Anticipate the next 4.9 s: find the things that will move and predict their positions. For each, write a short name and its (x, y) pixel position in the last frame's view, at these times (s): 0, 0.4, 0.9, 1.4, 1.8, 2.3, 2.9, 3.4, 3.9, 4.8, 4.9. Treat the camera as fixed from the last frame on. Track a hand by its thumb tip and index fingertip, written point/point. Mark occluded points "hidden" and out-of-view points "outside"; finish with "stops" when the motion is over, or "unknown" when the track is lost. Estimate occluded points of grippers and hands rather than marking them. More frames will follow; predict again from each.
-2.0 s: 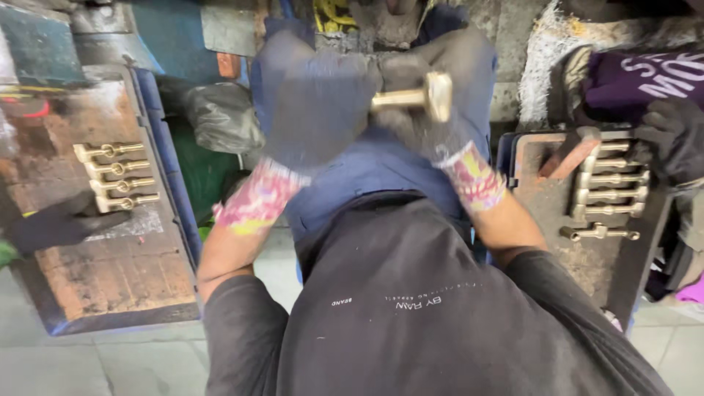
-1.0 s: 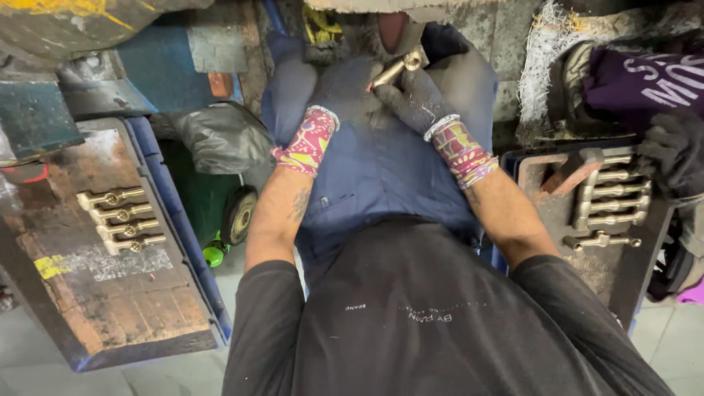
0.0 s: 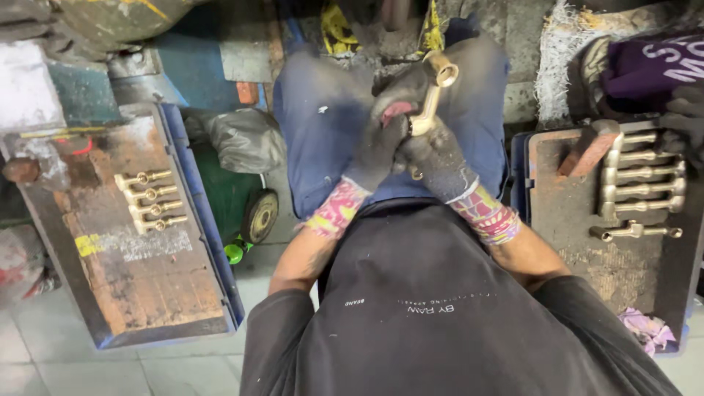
brass faucet body casting: (420, 123) (426, 81) (410, 67) (441, 77) (422, 77) (420, 74) (431, 72) (416, 61) (448, 143) (405, 88) (406, 88)
left hand: (415, 111)/(413, 91) (410, 91)/(409, 77) (403, 72)/(403, 78) (434, 82)/(427, 90) (415, 81)/(414, 85) (415, 76)/(416, 82) (426, 79)/(426, 82) (407, 64)/(409, 67) (437, 160)/(430, 134) (415, 77)/(408, 70) (417, 79)/(409, 73)
right hand: (414, 138)/(404, 132) (417, 92)/(427, 70) (403, 79)/(417, 72) (422, 87)/(443, 78) (406, 89)/(420, 76) (404, 84)/(419, 75) (416, 81)/(427, 75) (399, 83)/(411, 68) (428, 158)/(439, 109) (398, 94)/(395, 80) (400, 95)/(397, 85)

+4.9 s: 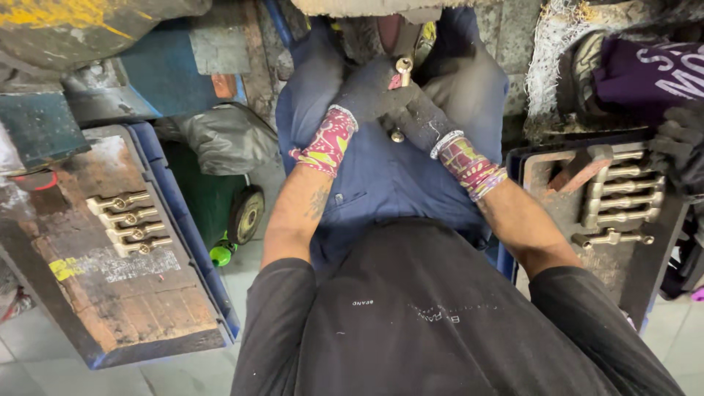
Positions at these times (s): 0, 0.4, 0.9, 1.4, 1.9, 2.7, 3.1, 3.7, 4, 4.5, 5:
brass faucet body casting: (400, 101) (390, 107) (407, 176) (377, 106) (374, 90) (367, 91) (382, 91) (359, 96) (372, 149) (400, 192) (381, 97)
left hand: (413, 94)/(403, 83) (403, 99)/(390, 82) (414, 193)/(412, 158) (379, 100)/(370, 99) (374, 85)/(368, 82) (367, 84)/(359, 84) (381, 83)/(373, 78) (361, 86)/(354, 85) (382, 180)/(362, 150) (406, 230)/(391, 195) (378, 94)/(372, 95)
right hand: (393, 110)/(390, 96) (385, 118)/(375, 101) (427, 180)/(433, 152) (377, 113)/(380, 111) (369, 101)/(367, 89) (364, 99)/(367, 91) (375, 101)/(381, 97) (353, 103)/(356, 99) (401, 146)/(420, 119) (416, 196)/(433, 163) (371, 106)/(381, 96)

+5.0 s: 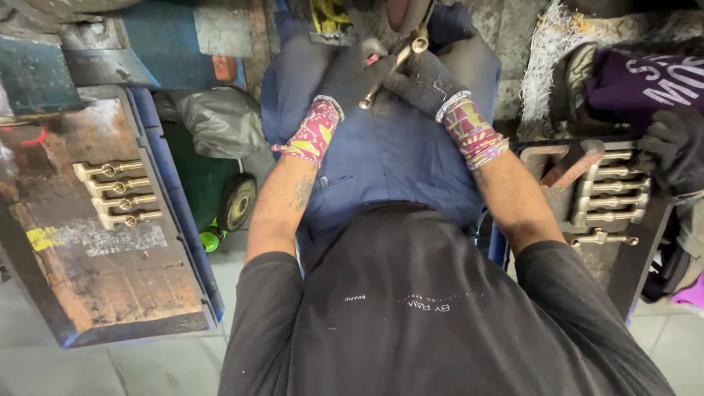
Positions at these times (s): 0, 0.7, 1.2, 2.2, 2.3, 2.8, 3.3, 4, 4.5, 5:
brass faucet body casting: (393, 70) (385, 77) (395, 90) (476, 143) (476, 141) (436, 136) (329, 67) (341, 54) (328, 61) (335, 60)
reddish-brown polishing compound bar: (573, 165) (573, 165) (573, 165) (573, 165) (573, 165) (573, 165) (596, 153) (440, 66) (395, 66) (415, 56)
left hand: (390, 66)/(383, 69) (389, 70)/(376, 77) (402, 98)/(389, 66) (428, 164)/(426, 130) (433, 169)/(432, 137) (437, 162)/(437, 137) (342, 72)/(324, 63) (349, 58)/(342, 67) (343, 60)/(335, 68) (349, 62)/(338, 65)
right hand: (383, 78)/(391, 71) (377, 87)/(382, 76) (405, 111)/(405, 78) (483, 157)/(475, 123) (483, 157)/(477, 122) (443, 165)/(464, 123) (590, 140)/(634, 139) (453, 67)/(448, 50) (403, 63)/(398, 58) (440, 33)/(417, 31)

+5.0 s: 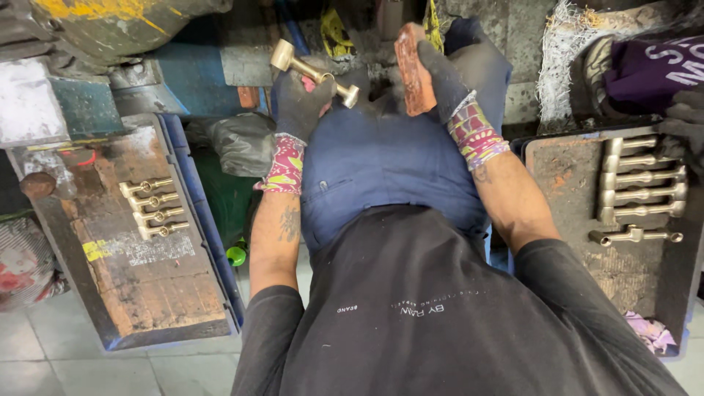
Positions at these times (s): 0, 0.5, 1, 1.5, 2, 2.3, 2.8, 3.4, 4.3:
brass faucet body casting: (320, 78) (323, 76) (323, 78) (325, 103) (387, 133) (420, 140) (408, 140) (428, 63) (432, 61)
reddish-brown polishing compound bar: (414, 70) (412, 73) (608, 103) (625, 155) (604, 166) stops
left hand: (333, 79)/(324, 83) (337, 76)/(329, 78) (336, 79)/(324, 79) (338, 105)/(330, 103) (399, 155)/(379, 134) (356, 141)/(347, 102) (390, 128)/(382, 101) (415, 77)/(413, 77) (424, 68)/(424, 75)
right hand: (427, 46)/(407, 46) (413, 53)/(408, 58) (591, 96)/(643, 85) (595, 149)/(651, 139) (405, 138)/(396, 113) (415, 159)/(410, 140) (389, 158)/(393, 126) (411, 80)/(418, 45) (413, 67)/(422, 47)

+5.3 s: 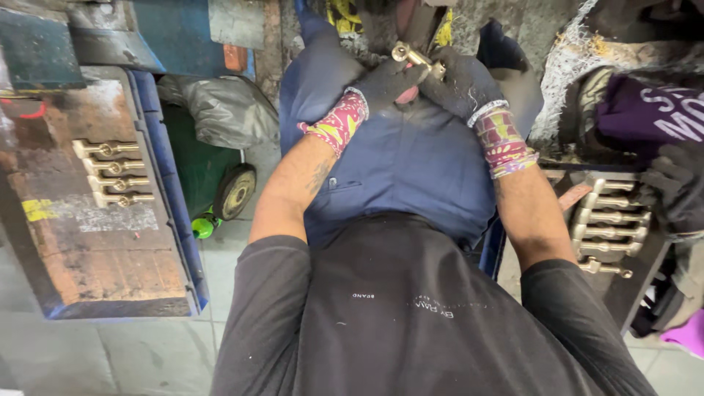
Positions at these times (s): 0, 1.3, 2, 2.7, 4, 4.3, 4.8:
brass faucet body casting: (433, 68) (433, 63) (496, 180) (424, 92) (454, 163) (431, 124) (389, 77)
left hand: (421, 76)/(423, 71) (419, 79)/(422, 67) (471, 195)/(474, 163) (433, 85)/(424, 84) (451, 189)/(461, 148) (413, 136)/(423, 104) (383, 102)/(376, 87)
right hand: (424, 76)/(435, 59) (416, 76)/(425, 54) (474, 178)/(497, 132) (414, 99)/(423, 85) (454, 156)/(468, 130) (431, 142)/(447, 113) (396, 87)/(396, 87)

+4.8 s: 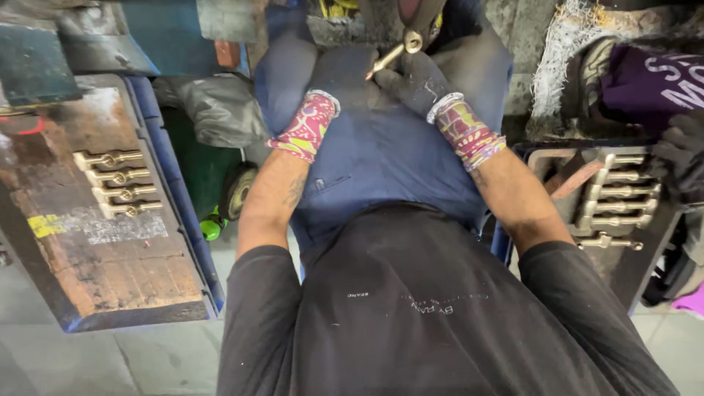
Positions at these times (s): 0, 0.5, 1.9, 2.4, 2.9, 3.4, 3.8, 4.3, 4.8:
brass faucet body casting: (374, 69) (386, 60) (374, 68) (388, 109) (399, 116) (386, 63) (392, 75) (430, 129) (432, 61)
left hand: (371, 96)/(363, 81) (383, 72)/(386, 55) (375, 81)/(374, 64) (370, 121)/(368, 109) (385, 129)/(383, 113) (385, 79)/(383, 57) (399, 89)/(392, 67) (402, 111)/(410, 100) (426, 65)/(416, 71)
right hand: (381, 80)/(382, 80) (388, 68)/(398, 55) (378, 76)/(382, 68) (397, 120)/(400, 94) (424, 128)/(423, 113) (396, 68)/(400, 55) (403, 76)/(404, 66) (419, 151)/(407, 130) (419, 82)/(418, 52)

